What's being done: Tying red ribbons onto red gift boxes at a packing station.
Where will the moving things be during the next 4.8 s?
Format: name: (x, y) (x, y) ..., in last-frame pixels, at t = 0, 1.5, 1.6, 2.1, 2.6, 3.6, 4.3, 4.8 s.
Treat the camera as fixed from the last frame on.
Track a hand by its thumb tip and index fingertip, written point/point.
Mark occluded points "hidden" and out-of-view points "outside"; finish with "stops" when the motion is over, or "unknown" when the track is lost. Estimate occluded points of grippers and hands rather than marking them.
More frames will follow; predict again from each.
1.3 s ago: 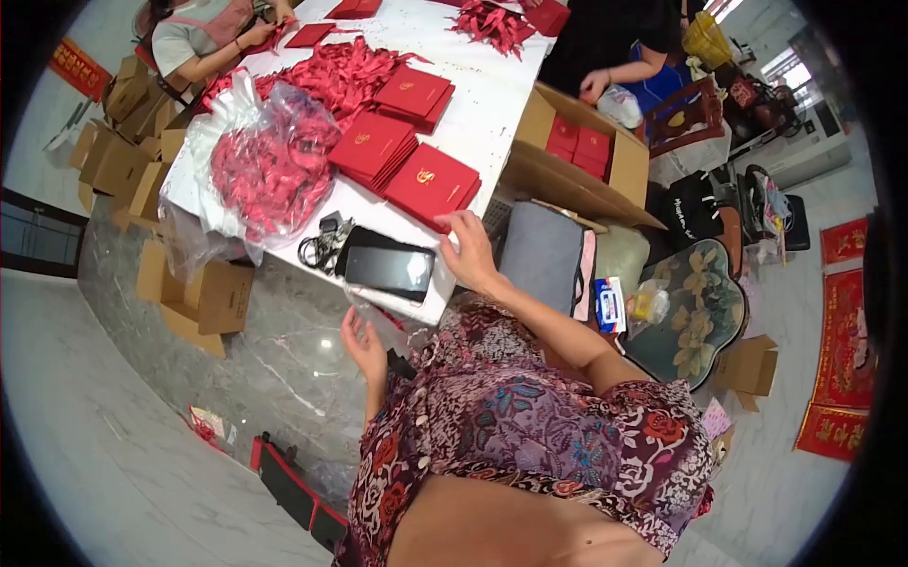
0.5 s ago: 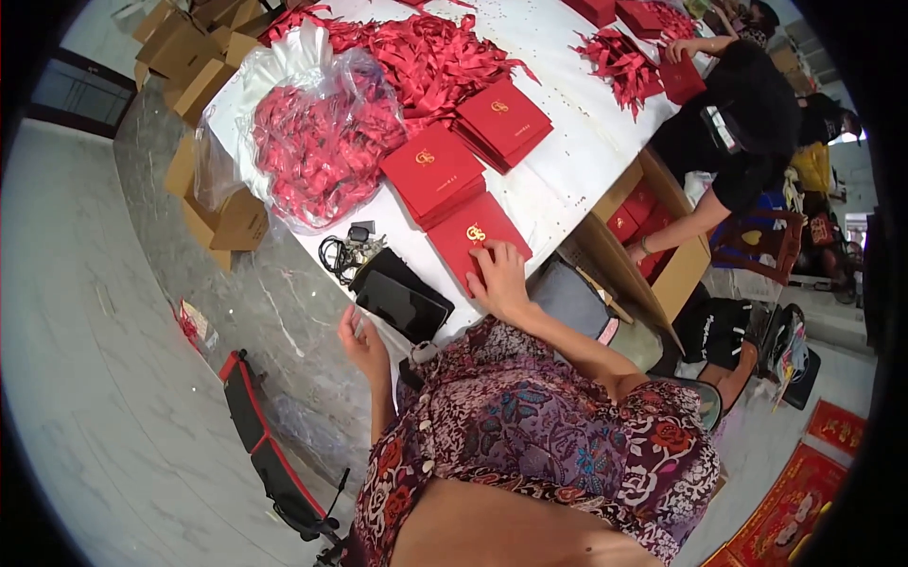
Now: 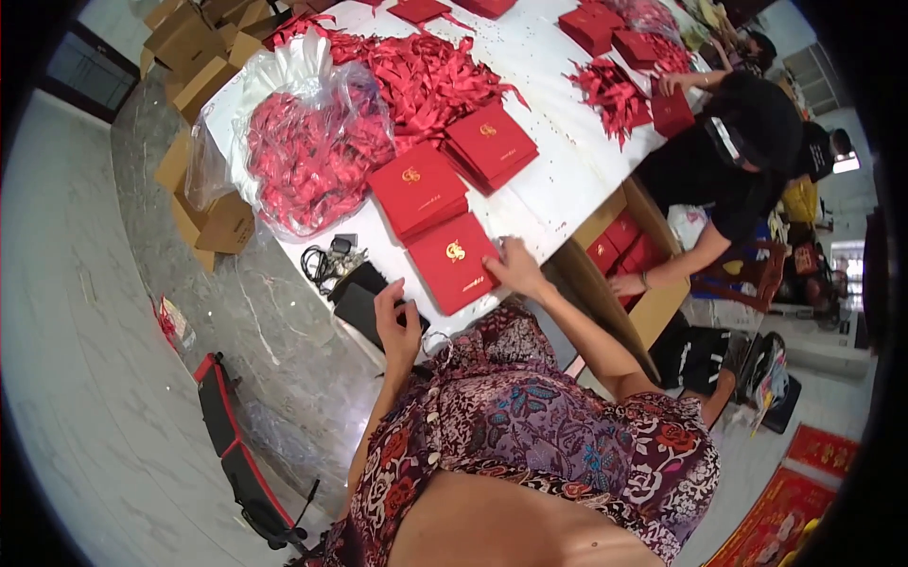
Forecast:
red paper gift bag with gold logo: (492, 139) (492, 139) (492, 139) (492, 139) (527, 150) (512, 174) (532, 209) (424, 280)
small stack of red gift bags: (490, 149) (490, 149) (490, 149) (490, 149) (490, 149) (471, 140) (507, 132) (412, 173)
left hand: (412, 303)/(401, 282) (444, 281)/(407, 264) (446, 280)/(410, 263) (480, 257)/(467, 233) (532, 212)/(508, 193) (494, 186)/(470, 167) (505, 231)/(468, 202) (420, 313)/(392, 304)
right hand: (484, 261)/(500, 244) (441, 211)/(451, 212) (450, 208)/(454, 214) (512, 181)/(504, 149) (526, 182)/(525, 166) (488, 138)/(496, 136) (515, 129)/(512, 126) (407, 162)/(410, 144)

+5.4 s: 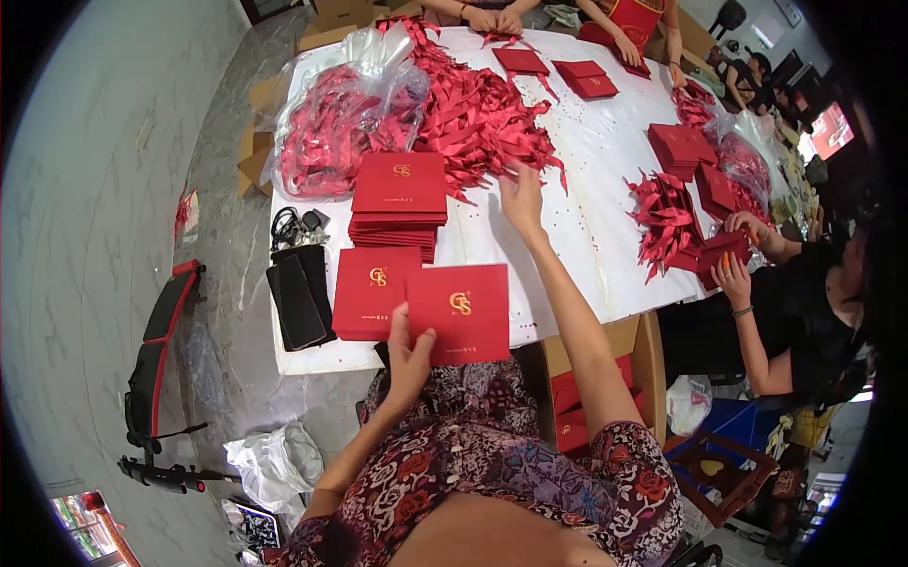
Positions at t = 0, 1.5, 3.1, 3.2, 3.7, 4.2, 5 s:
red paper gift bag with gold logo: (458, 313) (477, 296) (477, 296) (477, 296) (486, 304) (481, 316) (480, 328)
red satin ribbon: hidden hidden (531, 278) (543, 289) (536, 271) (533, 274) (503, 298)
bunch of red satin ribbons: (490, 153) (505, 199) (514, 222) stops
left hand: (430, 330)/(417, 300) (481, 343)/(483, 310) (508, 305)/(511, 306) (495, 300)/(497, 289) (488, 295)/(476, 259) (484, 294)/(483, 276) (492, 295)/(487, 286)
right hand: (497, 179)/(512, 159) (504, 234)/(494, 219) (528, 293)/(525, 286) (562, 289)/(558, 282) (523, 293)/(521, 287) (501, 289)/(506, 289) (507, 284)/(506, 283)

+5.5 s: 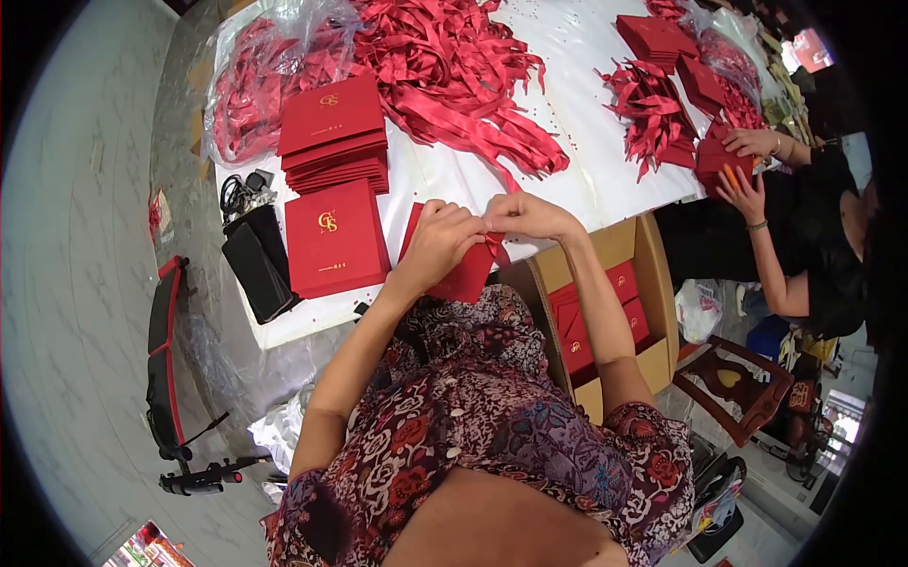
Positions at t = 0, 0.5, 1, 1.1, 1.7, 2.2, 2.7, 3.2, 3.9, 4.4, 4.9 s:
red paper gift bag with gold logo: (453, 257) (462, 259) (458, 251) (446, 249) (446, 249) (445, 251) (450, 262) (455, 267) (448, 271) stops
red satin ribbon: (495, 241) (489, 228) (493, 231) (482, 221) (462, 214) (468, 219) (492, 207) (497, 220) (493, 237) (487, 285) (461, 263)
left hand: (480, 237)/(479, 231) (484, 231)/(476, 223) (460, 211)/(452, 198) (469, 225)/(461, 212) (454, 246)/(456, 242) (432, 247)/(410, 208) (445, 251)/(425, 224) (437, 251)/(426, 234) (429, 253)/(426, 240) (438, 261)/(433, 251) (432, 244)/(424, 239)
right hand: (488, 227)/(486, 230) (490, 169)/(489, 174) (488, 240)/(503, 250) (478, 221)/(490, 237) (453, 264)/(448, 239) (472, 234)/(476, 226) (445, 226)/(450, 219) (449, 250)/(458, 246) (440, 253)/(444, 248) (443, 242)/(444, 246) (449, 190)/(451, 194)

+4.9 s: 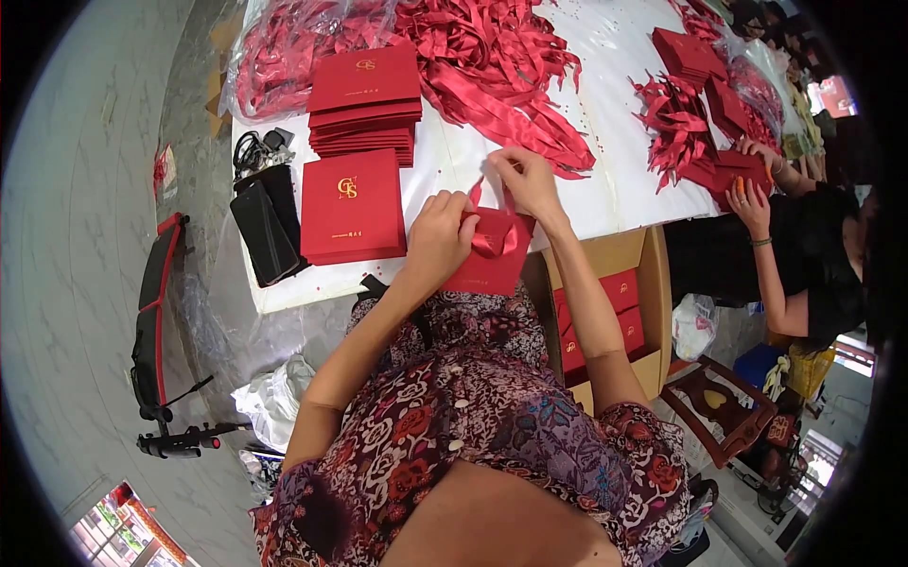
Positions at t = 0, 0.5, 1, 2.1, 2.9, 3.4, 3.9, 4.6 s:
red paper gift bag with gold logo: (485, 252) (482, 264) (481, 264) (460, 234) (462, 222) (462, 222) (471, 225) (474, 233)
red satin ribbon: (495, 241) (483, 247) (488, 252) (492, 188) (458, 155) (458, 155) (458, 155) (466, 161)
red satin ribbon: hidden hidden hidden (518, 148) (486, 163) (529, 215) (560, 198) (565, 202)
left hand: (473, 217)/(466, 210) (468, 195)/(456, 189) (472, 191)/(469, 189) (458, 255)/(456, 231) (502, 222)/(509, 190) (510, 228)/(510, 207) (476, 213)/(471, 174) (482, 207)/(485, 196)
right hand: (493, 163)/(492, 169) (496, 182)/(502, 178) (483, 192)/(479, 188) (535, 135)/(526, 137) (521, 207)/(523, 200) (569, 188)/(565, 194) (505, 207)/(500, 194) (498, 203)/(503, 197)

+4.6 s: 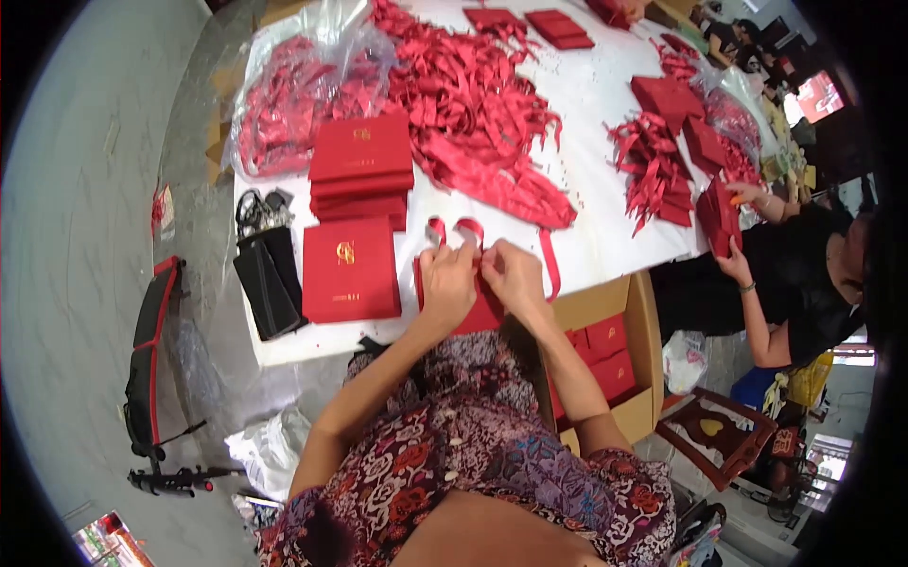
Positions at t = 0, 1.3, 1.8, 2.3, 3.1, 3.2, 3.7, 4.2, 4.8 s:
red paper gift bag with gold logo: (465, 293) (475, 313) (470, 294) (472, 273) (479, 269) stops
red satin ribbon: (457, 227) (465, 252) (452, 228) (431, 214) (441, 207) stops
red satin ribbon: (549, 259) (501, 278) (498, 274) (516, 238) (477, 220) (475, 219) (474, 246) (504, 258) (502, 232)
left hand: (473, 269)/(475, 258) (493, 288)/(486, 281) (486, 257)/(483, 250) (478, 230)/(473, 224) (496, 223)/(507, 236) (496, 229)/(508, 241) (473, 223)/(476, 213) (515, 235)/(515, 226) (458, 265)/(435, 222)
right hand: (487, 264)/(491, 258) (493, 245)/(490, 244) (512, 295)/(508, 281) (550, 232)/(549, 231) (487, 269)/(488, 264) (479, 276)/(481, 271) (509, 251)/(512, 242) (525, 238)/(523, 232) (497, 236)/(499, 228)

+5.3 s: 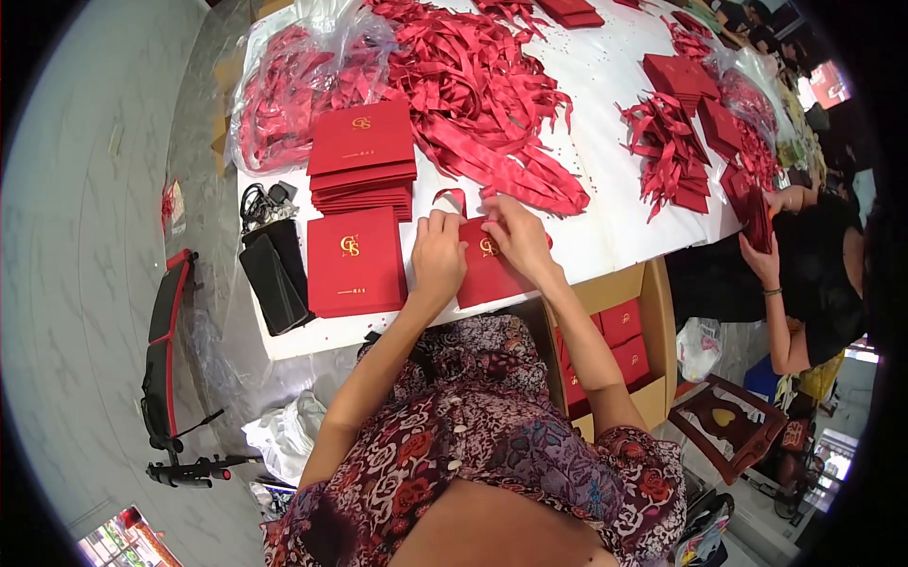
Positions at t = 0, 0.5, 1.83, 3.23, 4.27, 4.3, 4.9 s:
red paper gift bag with gold logo: (488, 261) (504, 270) (496, 235) stops
small stack of red gift bags: (362, 139) (362, 139) (362, 139) (362, 139) (386, 33) (393, 15) outside
tall stack of red gift bags: (363, 191) (363, 191) (363, 191) (363, 191) (392, 91) (399, 75) outside
red satin ribbon: (451, 194) (486, 211) (447, 182) stops
red satin ribbon: (492, 203) (546, 267) (503, 226) stops
left hand: (464, 245)/(463, 220) (485, 247)/(489, 239) (465, 210)/(461, 216) (262, 142)/(280, 150) (347, 47)/(359, 48) (357, 26)/(370, 30) outside
right hand: (485, 225)/(490, 217) (496, 258)/(503, 254) (547, 325)/(545, 332) (508, 156)/(505, 143) (423, 35)/(415, 37) (432, 17)/(422, 23) (506, 70)/(529, 57)

